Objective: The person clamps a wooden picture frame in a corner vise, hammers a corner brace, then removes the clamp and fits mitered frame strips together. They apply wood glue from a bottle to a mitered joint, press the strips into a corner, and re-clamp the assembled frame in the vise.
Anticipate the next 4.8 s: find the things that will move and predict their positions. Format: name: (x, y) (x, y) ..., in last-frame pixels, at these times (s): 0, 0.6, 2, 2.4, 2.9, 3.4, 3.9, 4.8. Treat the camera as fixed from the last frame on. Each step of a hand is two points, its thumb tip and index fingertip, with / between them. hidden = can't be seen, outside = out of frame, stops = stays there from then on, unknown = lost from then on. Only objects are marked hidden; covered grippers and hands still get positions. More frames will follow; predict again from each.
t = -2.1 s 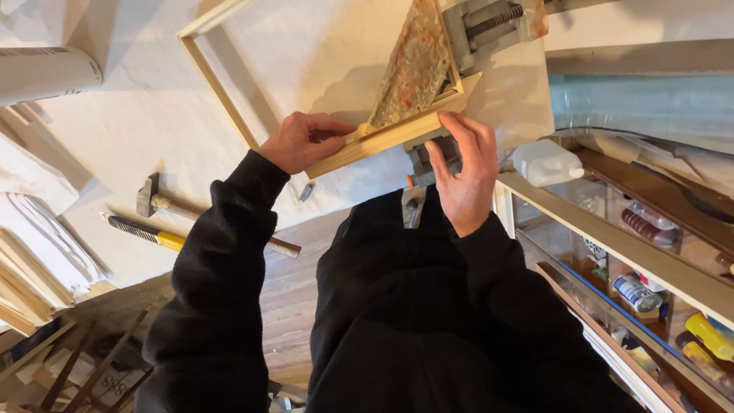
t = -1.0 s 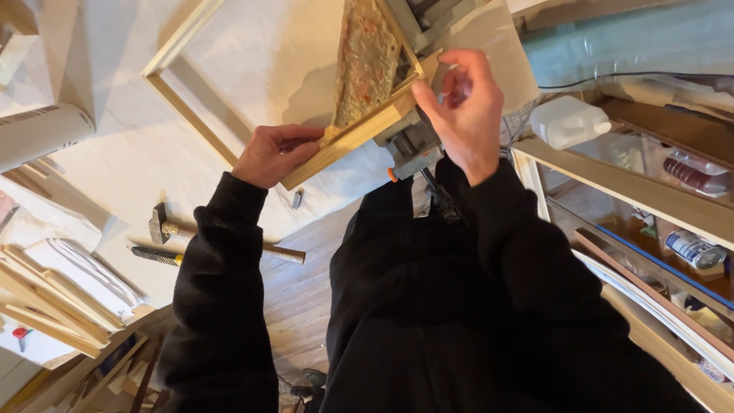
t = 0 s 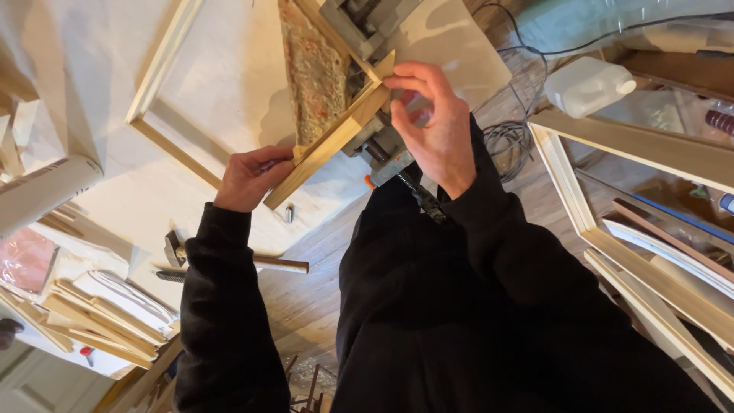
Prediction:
right hand: (394, 103)/(401, 67) (392, 102)/(399, 72) (462, 177)/(463, 176) (427, 222)/(439, 200) (430, 212)/(431, 199) (399, 126)/(413, 118) (406, 77)/(414, 64) (446, 199)/(439, 217)

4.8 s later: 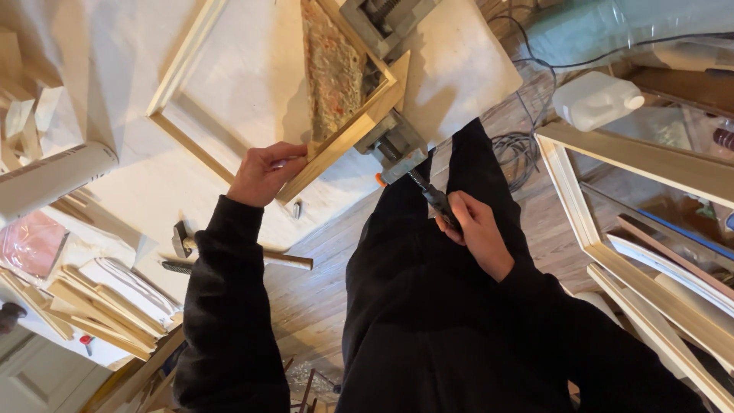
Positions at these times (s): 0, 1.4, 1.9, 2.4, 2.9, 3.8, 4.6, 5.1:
black vise screw handle: (443, 209) (426, 201) (430, 197) (419, 201) (420, 193) (404, 210) (440, 202) (464, 178)
loose mitered wooden strip: (349, 135) (346, 141) (346, 144) (345, 146) (345, 139) (332, 133) (331, 151) (331, 151)
left hand: (300, 163)/(306, 153) (302, 162)/(306, 150) (304, 161)/(308, 147) (304, 161)/(311, 147) (301, 159)/(305, 147) (284, 152)/(287, 141) (455, 188)/(460, 181) (478, 156)/(487, 177)
right hand: (452, 199)/(444, 217) (407, 200)/(428, 201) (415, 200)/(435, 219) (404, 203)/(420, 212) (408, 188)/(418, 184) (393, 122)/(360, 85) (491, 32)/(500, 27) outside

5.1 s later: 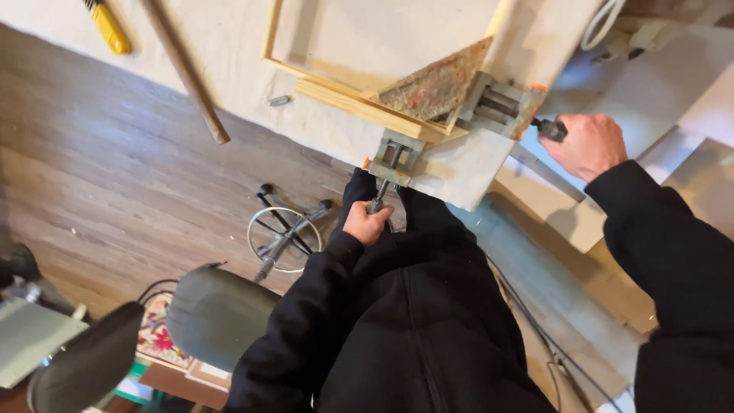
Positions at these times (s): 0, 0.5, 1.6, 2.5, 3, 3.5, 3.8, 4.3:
small strip of metal brad nails: (279, 101) (279, 101) (282, 198) (301, 217) (282, 208) (287, 216) stops
black vise screw handle: (374, 209) hidden (314, 207) stops
black vise screw handle: (560, 132) (563, 136) (458, 120) stops
left hand: (391, 207)/(380, 223) (388, 195)/(375, 193) (296, 203)/(303, 188) (300, 213)/(313, 207) (287, 209)/(296, 201) (292, 210)/(305, 207) (299, 209)/(315, 207) (289, 215)/(299, 205)
right hand: (541, 137)/(559, 136) (545, 146)/(578, 137) (307, 193)/(298, 183) (315, 211)/(316, 203) (291, 213)/(279, 197) (286, 208)/(275, 202) (294, 204)/(290, 199) (299, 214)/(296, 200)

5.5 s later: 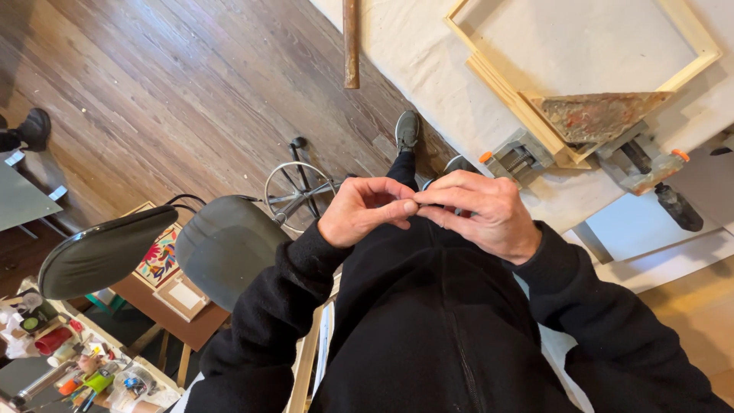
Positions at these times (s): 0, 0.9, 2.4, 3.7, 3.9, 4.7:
wooden-handled hammer: (351, 40) (351, 40) (351, 40) (351, 40) (351, 40) (452, 60)
small strip of metal brad nails: (415, 204) (448, 217) (434, 56) stops
left hand: (406, 205)/(413, 200) (433, 213)/(443, 213) (481, 174)/(493, 163) (436, 198)/(437, 193) (416, 152)/(419, 148) (383, 144)/(387, 142)
right hand: (424, 212)/(420, 195) (464, 209)/(471, 203) (504, 172)/(490, 183) (451, 203)/(457, 195) (460, 188)/(463, 182) (498, 148)/(526, 100)

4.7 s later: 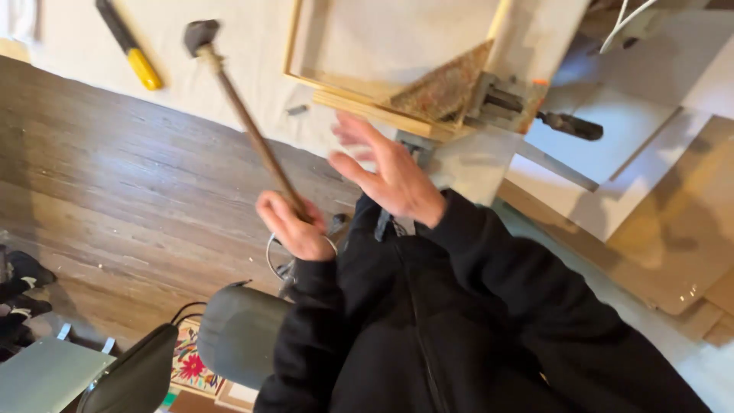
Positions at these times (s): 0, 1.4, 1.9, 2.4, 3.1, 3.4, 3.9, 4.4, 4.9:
wooden-handled hammer: (244, 118) (549, 84) (546, 85) (543, 87) (564, 169) (558, 167) (547, 159) (537, 146) (534, 146)
left hand: (272, 195)/(279, 191) (493, 117)/(492, 106) stops
right hand: (336, 159)/(340, 111) (507, 106)/(521, 101) (506, 106)/(522, 101) (506, 105)/(520, 102) (553, 191)/(558, 167) (549, 191)/(555, 158) (542, 186)/(547, 150) (534, 172)/(541, 134) (533, 172)/(540, 134)

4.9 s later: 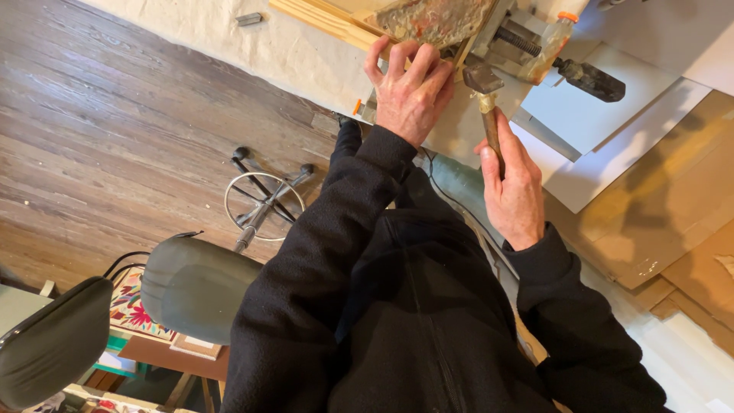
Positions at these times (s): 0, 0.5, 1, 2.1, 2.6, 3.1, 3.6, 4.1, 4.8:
wooden-handled hammer: (489, 118) (489, 115) (508, 117) (496, 131) (455, 108) (472, 102) (463, 87) (486, 101) (479, 104)
left hand: (451, 76)/(447, 65) (450, 76)/(447, 64) (444, 76)/(443, 68) (418, 73)/outside (416, 73)/outside stops
right hand: (488, 150)/(500, 105) (485, 144)/(496, 104) (500, 149)/(511, 109) (488, 181)/(502, 146) (460, 160)/(464, 142) (477, 153)/(479, 133) (472, 146)/(475, 127) (483, 155)/(487, 136) (487, 149)/(490, 129)

